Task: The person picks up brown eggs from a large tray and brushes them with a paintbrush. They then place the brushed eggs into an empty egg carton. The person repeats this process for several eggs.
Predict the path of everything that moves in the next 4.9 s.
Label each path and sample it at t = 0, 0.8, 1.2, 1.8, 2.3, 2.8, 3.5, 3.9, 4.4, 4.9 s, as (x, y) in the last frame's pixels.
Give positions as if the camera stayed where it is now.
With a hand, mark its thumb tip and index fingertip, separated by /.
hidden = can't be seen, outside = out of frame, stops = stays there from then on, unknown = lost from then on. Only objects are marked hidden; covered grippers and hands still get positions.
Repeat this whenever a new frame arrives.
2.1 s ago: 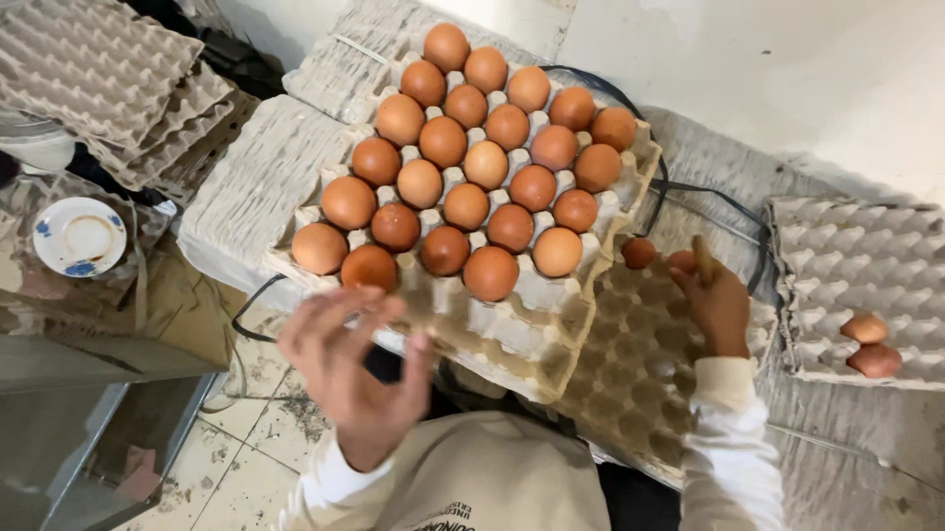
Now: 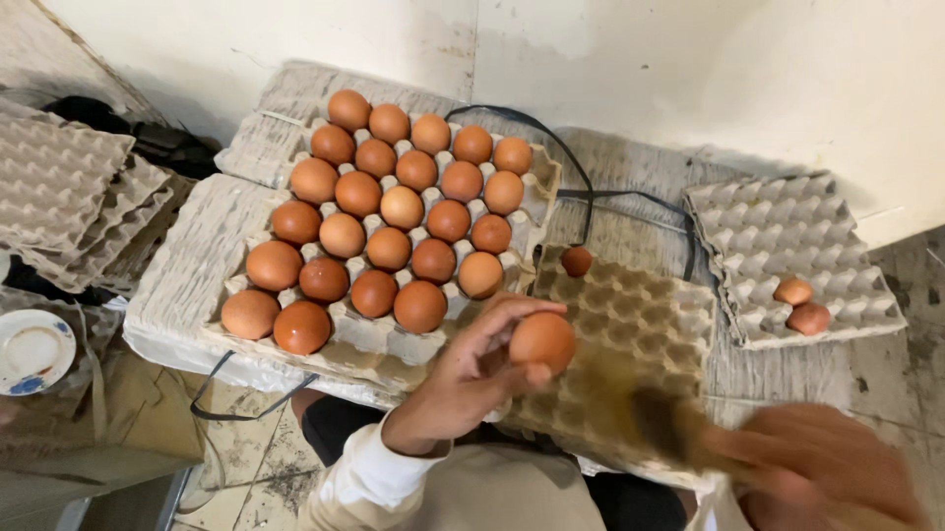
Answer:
wooden-handled paintbrush: (701, 438) (673, 360) (643, 348) (585, 242) (639, 351) (622, 402) (668, 439) (661, 434) (675, 414) (660, 424)
pinkish brown egg: (542, 342) (478, 323) stops
reddish brown egg: (576, 261) (576, 261) (576, 261) (578, 254) (600, 333) (581, 380) (558, 350) (575, 358) (567, 361) (563, 366)
left hand: (550, 363)/(563, 307) (504, 346)/(486, 299) (485, 338)/(465, 306) (466, 380)/(451, 362) (543, 449)/(544, 417) (586, 399)/(587, 358) (565, 348)/(564, 329) (560, 341)/(583, 333) (552, 347)/(573, 340) (566, 366)/(563, 346)
right hand: (732, 461)/(714, 454) (658, 335)/(649, 335) (638, 328)/(625, 334) (569, 265)/(574, 225) (589, 345)/(611, 318) (588, 392)/(602, 359) (632, 405)/(631, 372) (615, 404)/(605, 382) (643, 387)/(633, 370) (621, 397)/(609, 384)

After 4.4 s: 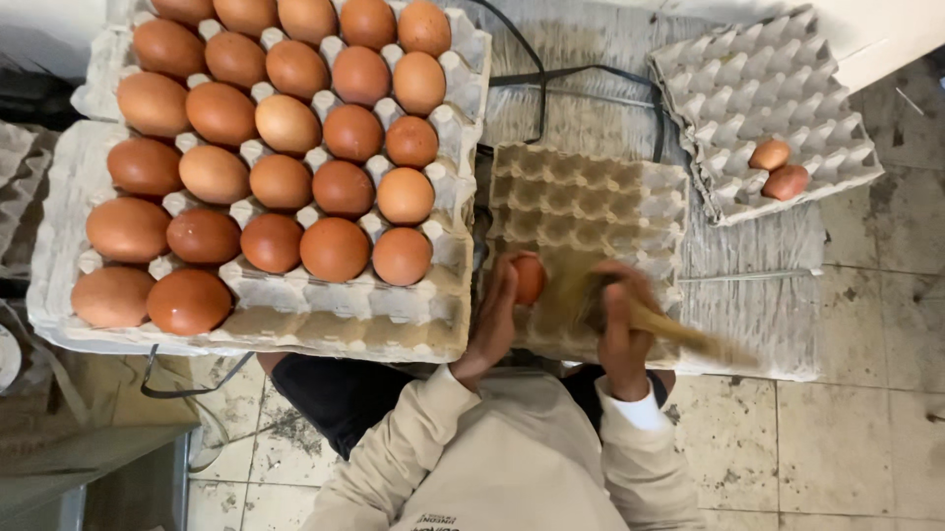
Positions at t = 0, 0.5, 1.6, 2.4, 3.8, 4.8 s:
wooden-handled paintbrush: (644, 317) (630, 330) (600, 297) (652, 161) (641, 331) (608, 320)
pinkish brown egg: (402, 255) (402, 255) (402, 255) (402, 255) (518, 297) (515, 294)
reddish brown egg: (526, 279) (523, 282) (549, 299) hidden (652, 181) (652, 181)
left hand: (506, 266)/(531, 254) (526, 284)/(522, 261) (569, 325)/(547, 288) (436, 288)/(383, 238) (521, 288)/(500, 266) (522, 301)/(508, 268)
right hand: (608, 295)/(596, 278) (586, 309)/(573, 297) (541, 303)/(551, 299) (643, 181)/(663, 175) (583, 311)/(572, 316) (563, 298)/(560, 289)

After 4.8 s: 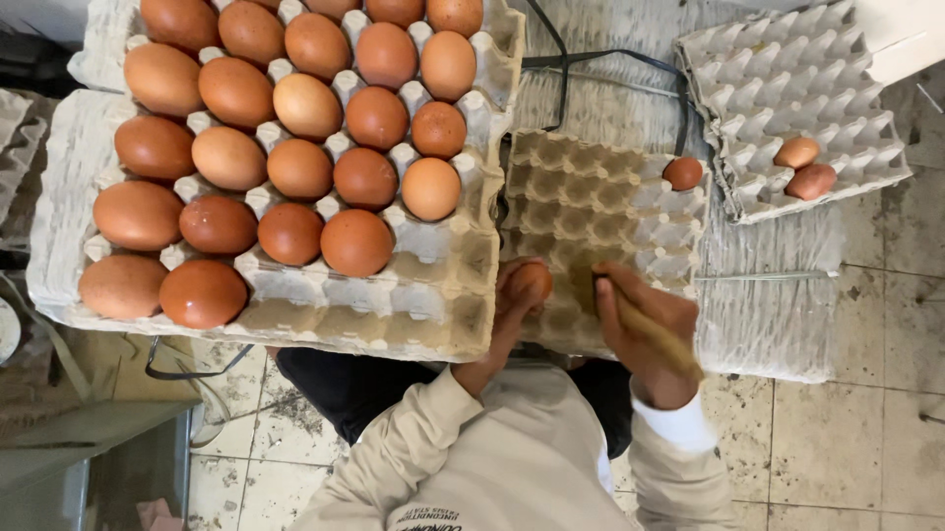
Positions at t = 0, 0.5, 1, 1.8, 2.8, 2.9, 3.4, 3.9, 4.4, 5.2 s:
wooden-handled paintbrush: (635, 317) (630, 330) (648, 337) (627, 330) (631, 323) (642, 323) (569, 333) (671, 163) (637, 158) (661, 290)
pinkish brown egg: (530, 282) (524, 275) (532, 279) (523, 283) (525, 289) (531, 285) (551, 290) hidden hidden (656, 170)
large orange-brown egg: (356, 242) (356, 242) (356, 242) (356, 242) (356, 242) (356, 242) (356, 242) (356, 242) (356, 242) (585, 349)
left hand: (539, 290)/(524, 255) (535, 274)/(533, 246) (533, 276)/(530, 246) (515, 265)/(530, 249) (511, 260)/(529, 254) (525, 269)/(531, 259) (544, 283)/(550, 276) (605, 437)/(616, 404) (405, 265)/(336, 222) (569, 330)/(596, 323)
right hand: (588, 292)/(586, 282) (586, 297)/(576, 289) (593, 298)/(578, 290) (595, 296)/(578, 287) (593, 283)/(576, 304) (605, 284)/(583, 302) (540, 311)/(567, 272) (654, 174)/(686, 164) (638, 183)/(650, 173) (675, 264)/(619, 258)

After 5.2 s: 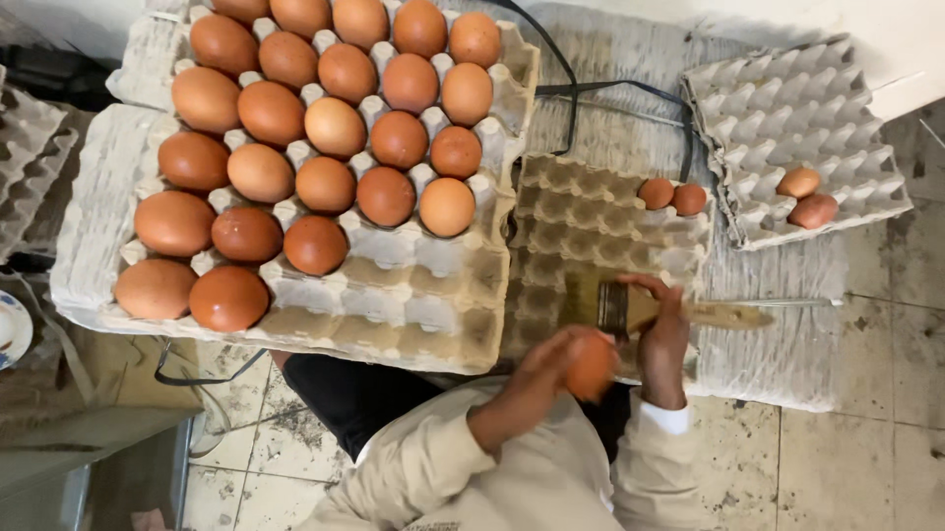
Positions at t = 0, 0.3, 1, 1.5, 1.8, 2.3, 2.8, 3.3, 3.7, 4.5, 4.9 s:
wooden-handled paintbrush: (664, 310) (662, 360) (639, 343) (632, 350) (637, 334) (642, 351) (645, 360) (627, 362) (627, 359) (634, 354) (640, 344)
large orange-brown egg: (589, 364) (534, 308) (530, 306) (532, 303) (530, 306) (531, 307) (531, 305) (533, 303) (536, 301) (531, 305) (527, 298)
left hand: (574, 345)/(601, 339) (525, 287)/(533, 283) (521, 284)/(506, 277) (525, 300)/(524, 287) (492, 291)/(488, 272) (532, 298)/(533, 281) (534, 301)/(512, 276) (535, 293)/(512, 265) (520, 286)/(483, 266) (527, 288)/(519, 277) (530, 296)/(520, 275)
right hand: (678, 285)/(624, 278) (611, 336)/(616, 316) (605, 313)/(594, 310) (589, 316)/(579, 319) (596, 308)/(586, 309) (591, 323)/(582, 324) (587, 326)/(581, 322) (583, 336)/(577, 342) (575, 328)/(568, 329) (571, 323)/(567, 322) (604, 315)/(582, 313)

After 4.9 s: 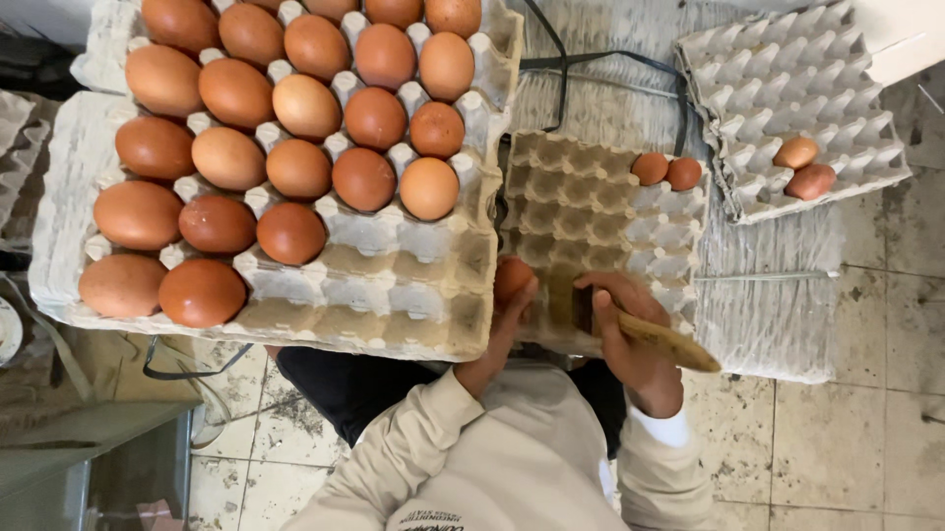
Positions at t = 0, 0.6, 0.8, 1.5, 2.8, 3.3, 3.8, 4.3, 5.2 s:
wooden-handled paintbrush: (629, 323) (585, 317) (586, 306) (624, 141) (611, 290) (628, 305) (617, 323) (629, 325) (615, 318)
large orange-brown egg: (514, 280) (544, 287) (548, 287) hidden (620, 162) stops
light tan egg: (428, 189) (428, 189) (428, 189) (428, 189) (581, 350) (523, 280) (522, 281) (531, 288) (509, 271)
left hand: (516, 278)/(507, 256) (533, 276)/(526, 260) (517, 269)/(508, 263) (597, 446)/(601, 411) (581, 380)/(575, 319) (509, 264)/(502, 247) (517, 263)/(482, 250) (514, 298)/(518, 257) (522, 264)/(516, 250)
right hand: (591, 294)/(570, 293) (536, 321)/(563, 268) (539, 313)/(563, 265) (605, 158)/(643, 170) (571, 275)/(577, 243) (588, 282)/(586, 260) (578, 295)/(571, 283) (573, 308)/(564, 297) (582, 291)/(570, 281)

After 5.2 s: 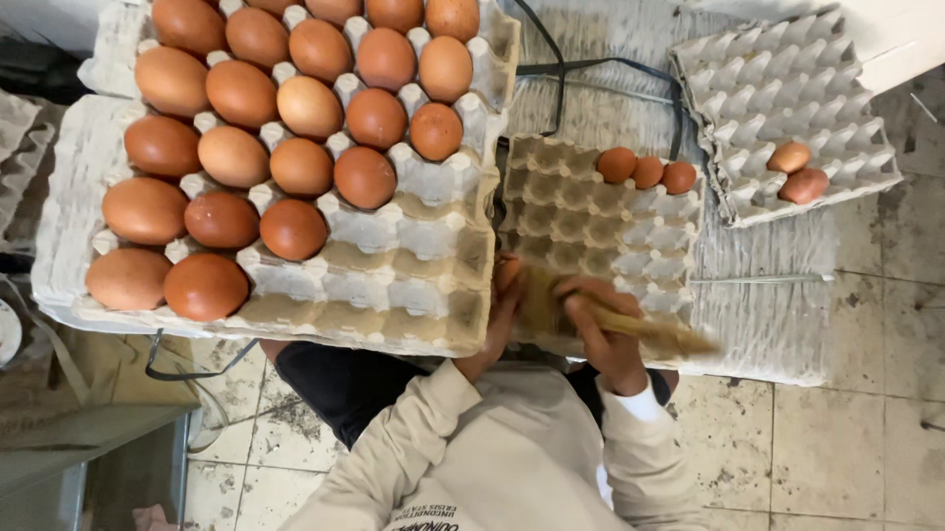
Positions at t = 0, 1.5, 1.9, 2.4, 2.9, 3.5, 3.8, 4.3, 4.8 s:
wooden-handled paintbrush: (613, 319) (635, 312) (616, 280) (605, 249) (586, 157) (588, 195) (619, 265) (627, 302) (641, 321)
light tan egg: (509, 274) (528, 267) (546, 281) (564, 246) (574, 208) (587, 161) stops
glossy dark brown egg: (205, 286) (205, 286) (205, 286) (205, 286) (205, 286) (223, 289) (248, 431) (532, 297) (526, 284)
left hand: (522, 267)/(516, 254) (529, 264)/(533, 240) (576, 300)/(536, 241) (575, 309)/(542, 249) (316, 367)/(242, 371) (255, 279)/(185, 270) (307, 407)/(216, 405) (514, 275)/(546, 275) (522, 260)/(511, 253)
right hand: (581, 292)/(568, 283) (603, 284)/(594, 278) (583, 264)/(572, 272) (556, 252)/(576, 252) (575, 166)/(607, 166) (575, 196)/(590, 205) (601, 245)/(573, 224) (601, 275)/(592, 255) (615, 292)/(593, 296)

